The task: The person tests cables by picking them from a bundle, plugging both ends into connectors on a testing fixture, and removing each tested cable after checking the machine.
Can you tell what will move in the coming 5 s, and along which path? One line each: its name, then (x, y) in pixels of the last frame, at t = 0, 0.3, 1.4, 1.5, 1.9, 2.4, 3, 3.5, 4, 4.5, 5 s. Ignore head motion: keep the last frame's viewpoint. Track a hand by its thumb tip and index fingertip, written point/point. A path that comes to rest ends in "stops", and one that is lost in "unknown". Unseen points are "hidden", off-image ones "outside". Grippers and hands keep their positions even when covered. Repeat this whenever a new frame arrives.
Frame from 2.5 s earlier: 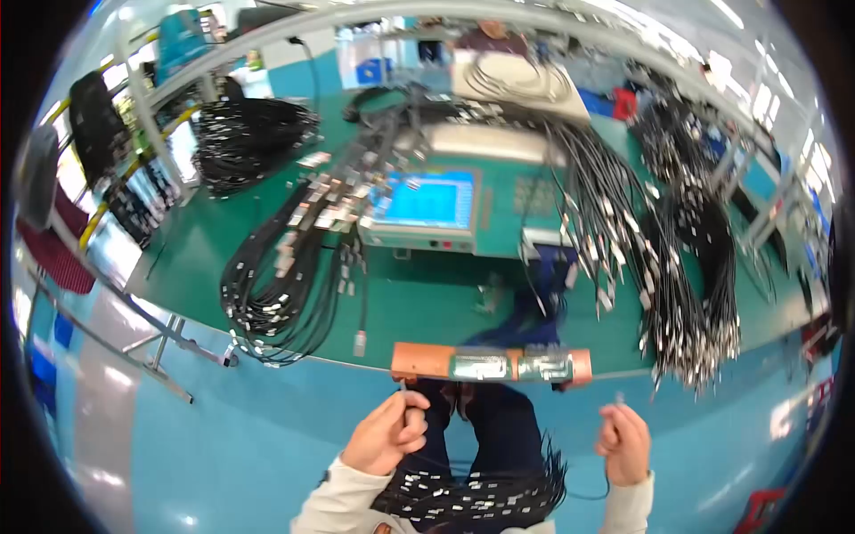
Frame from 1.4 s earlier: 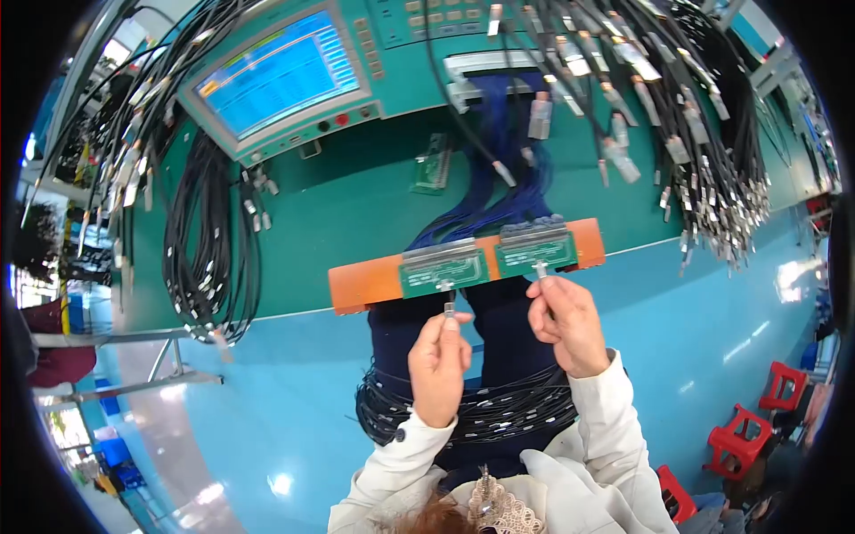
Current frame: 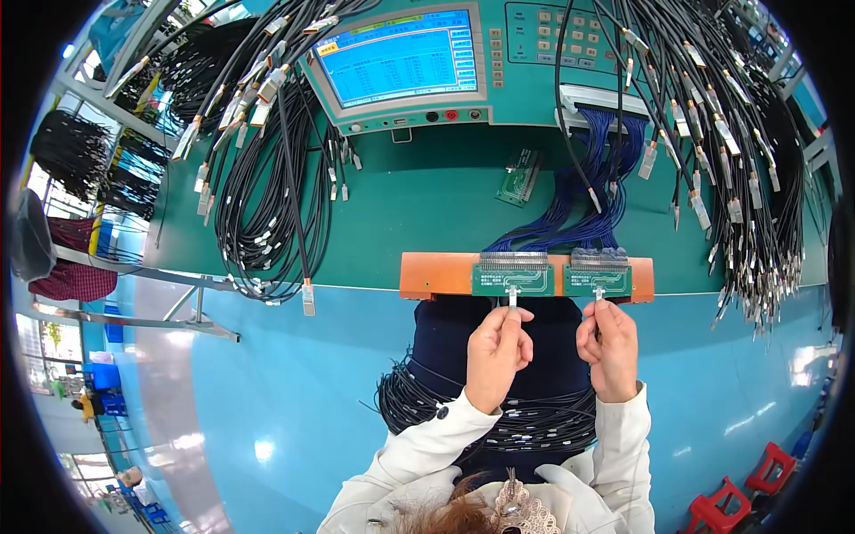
black cable with metal plugs: (521, 430) (522, 431) (542, 431) stops
black cable with metal plugs: hidden hidden (221, 293) (229, 271) (227, 264) (321, 402) (272, 377) (279, 451) (315, 530) outside outside
left hand: (515, 313)/(531, 316) (516, 311)/(529, 316) (221, 287)/(222, 291) (231, 271)/(228, 277) (218, 256)/(217, 256) (272, 370)/(285, 374) (184, 358)/(203, 362) (159, 353)/(178, 333) (236, 506)/(244, 487) outside (164, 454)/(162, 444)

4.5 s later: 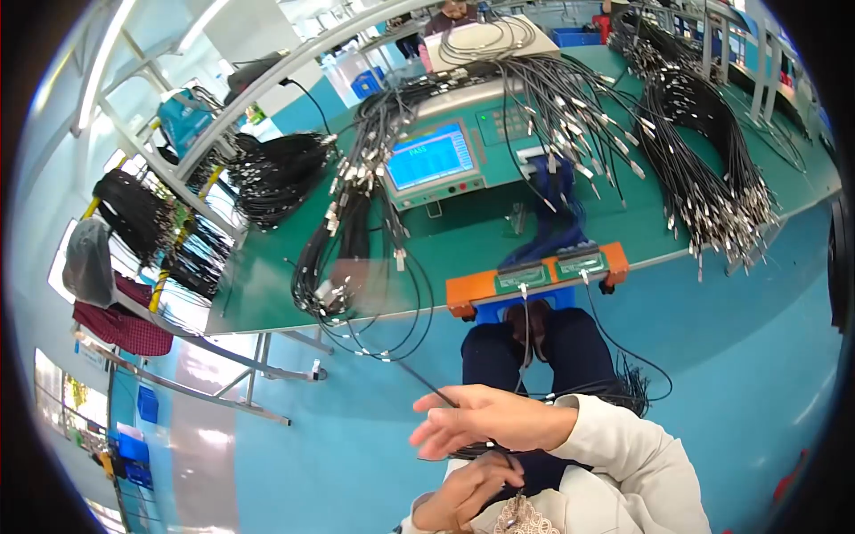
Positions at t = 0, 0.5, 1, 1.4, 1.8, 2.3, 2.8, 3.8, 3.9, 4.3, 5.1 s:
black cable with metal plugs: (588, 402) (588, 402) (564, 420) (583, 432) (535, 437) hidden hidden hidden hidden hidden hidden
black cable with metal plugs: (494, 451) (534, 452) (594, 445) (590, 476) (528, 451) (546, 440) (546, 429) (552, 427) stops
left hand: (497, 479)/(511, 480) (233, 425)/(237, 411) (540, 324)/(553, 331) (473, 373)/(484, 388) (325, 412)/(337, 417) (392, 367)/(410, 362) (517, 302)/(528, 296) (524, 301)/(533, 308) (523, 302)/(533, 308) (524, 298)/(535, 303) (525, 291)/(535, 298)
right hand: (440, 410)/(418, 402) (762, 289)/(755, 297) (590, 312)/(591, 326) (687, 320)/(679, 339) (711, 337)/(703, 347) (706, 272)/(699, 261) (595, 291)/(584, 295) (590, 283)/(579, 291) stops

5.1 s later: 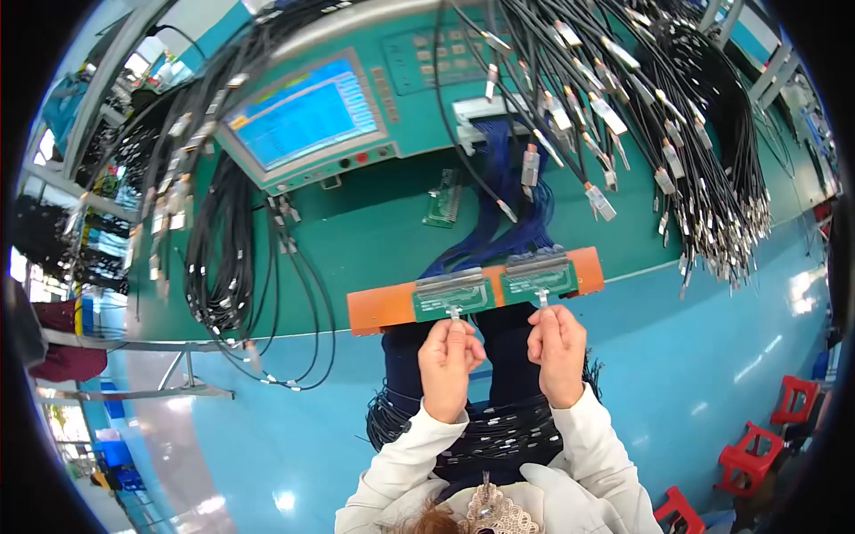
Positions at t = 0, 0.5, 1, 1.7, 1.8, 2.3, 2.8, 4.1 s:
black cable with metal plugs: (494, 438) (508, 422) (502, 421) (502, 421) (502, 421) (502, 421) (502, 421) hidden
black cable with metal plugs: (289, 384) (289, 384) (289, 384) (268, 415) (272, 415) (354, 515) (494, 500) (477, 492)
left hand: (458, 324)/(472, 331) (456, 321)/(472, 325) (280, 413)/(284, 407) (223, 407)/(229, 402) (217, 415)/(223, 410) (165, 435)/(168, 433) (377, 459)/(387, 437) (255, 429)/(267, 422)
right hand: (547, 309)/(534, 322) (544, 310)/(534, 322) (520, 403)/(514, 403) (282, 353)/(282, 365) (281, 334)/(273, 348) (544, 514)/(534, 521) (663, 388)/(642, 389) (705, 357)/(699, 347)

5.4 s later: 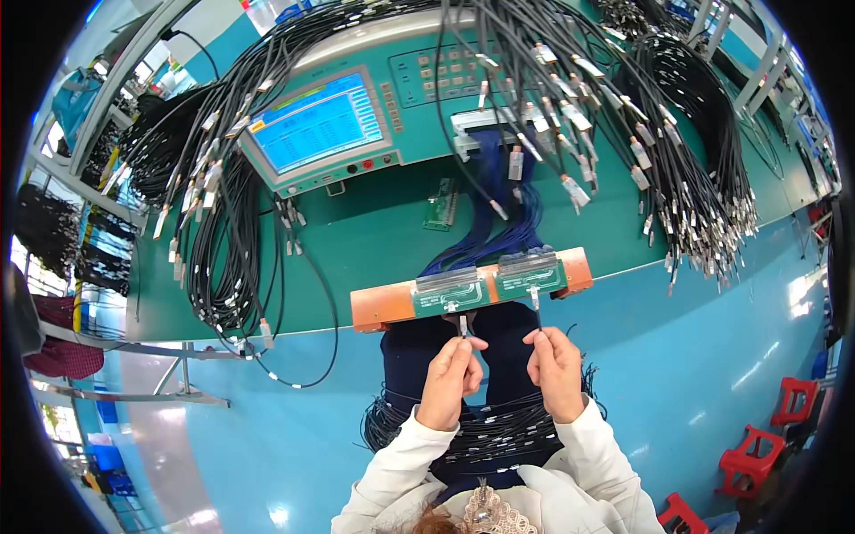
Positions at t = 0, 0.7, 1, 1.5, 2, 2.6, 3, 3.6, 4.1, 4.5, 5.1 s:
black cable with metal plugs: (274, 378) (274, 378) (274, 378) (274, 378) (274, 378) (274, 378) (274, 378) (274, 378) (274, 378) (280, 403) (355, 474)
right hand: (539, 334)/(527, 343) (537, 313)/(527, 325) (537, 313)/(527, 325) unknown

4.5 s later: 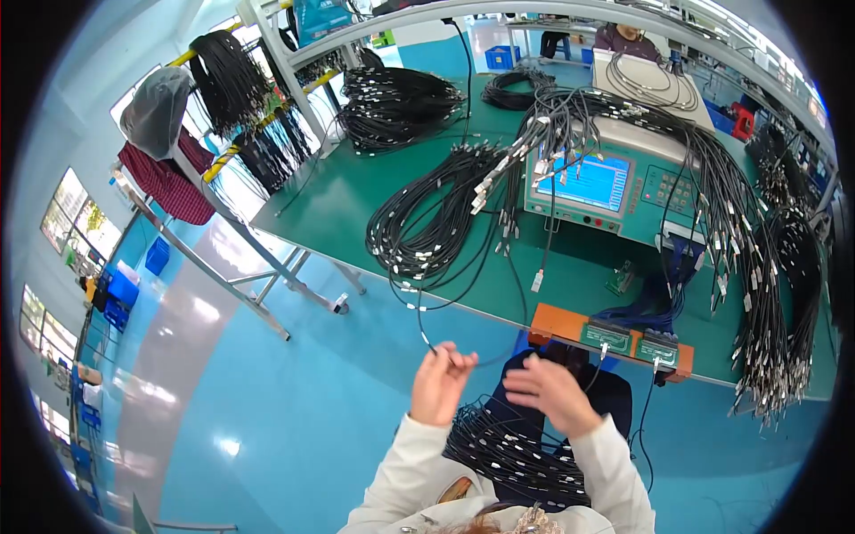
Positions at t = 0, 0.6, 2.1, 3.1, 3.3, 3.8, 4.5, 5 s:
black cable with metal plugs: (434, 351) (489, 430) (557, 504) (557, 471) (550, 463) (557, 457) (551, 459) (546, 462)
left hand: (441, 351)/(454, 354) (309, 314)/(325, 314) (527, 423)/(538, 421) (581, 389)/(586, 397) (606, 391)/(613, 398) (605, 390)/(610, 397) (599, 384)/(607, 390) (595, 379)/(603, 385)
right hand: (539, 357)/(525, 363) (693, 462)/(688, 452) (655, 452)/(644, 461) (655, 409)/(642, 407) (652, 401)/(640, 403) (654, 384)/(641, 389) (657, 377)/(646, 382) (657, 376)/(646, 382)

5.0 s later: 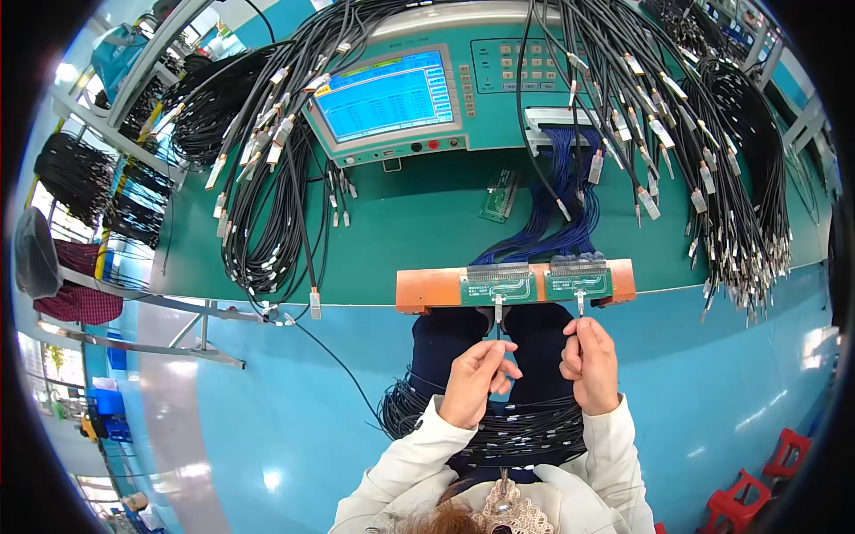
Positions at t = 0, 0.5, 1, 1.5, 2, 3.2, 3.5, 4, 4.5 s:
black cable with metal plugs: (481, 445) (481, 446) (492, 437) (481, 437) (511, 422) (511, 422) (511, 422) (514, 455) hidden
black cable with metal plugs: hidden hidden hidden (288, 319) (288, 319) (442, 447) (468, 465) (502, 485) (487, 448)
left hand: (498, 347)/(513, 348) (504, 347)/(513, 349) (503, 324)/(516, 335) (450, 344)/(449, 336) (327, 378)/(325, 376) (207, 358)/(216, 361) (281, 373)/(307, 364) (461, 430)/(465, 428) (246, 392)/(257, 385)

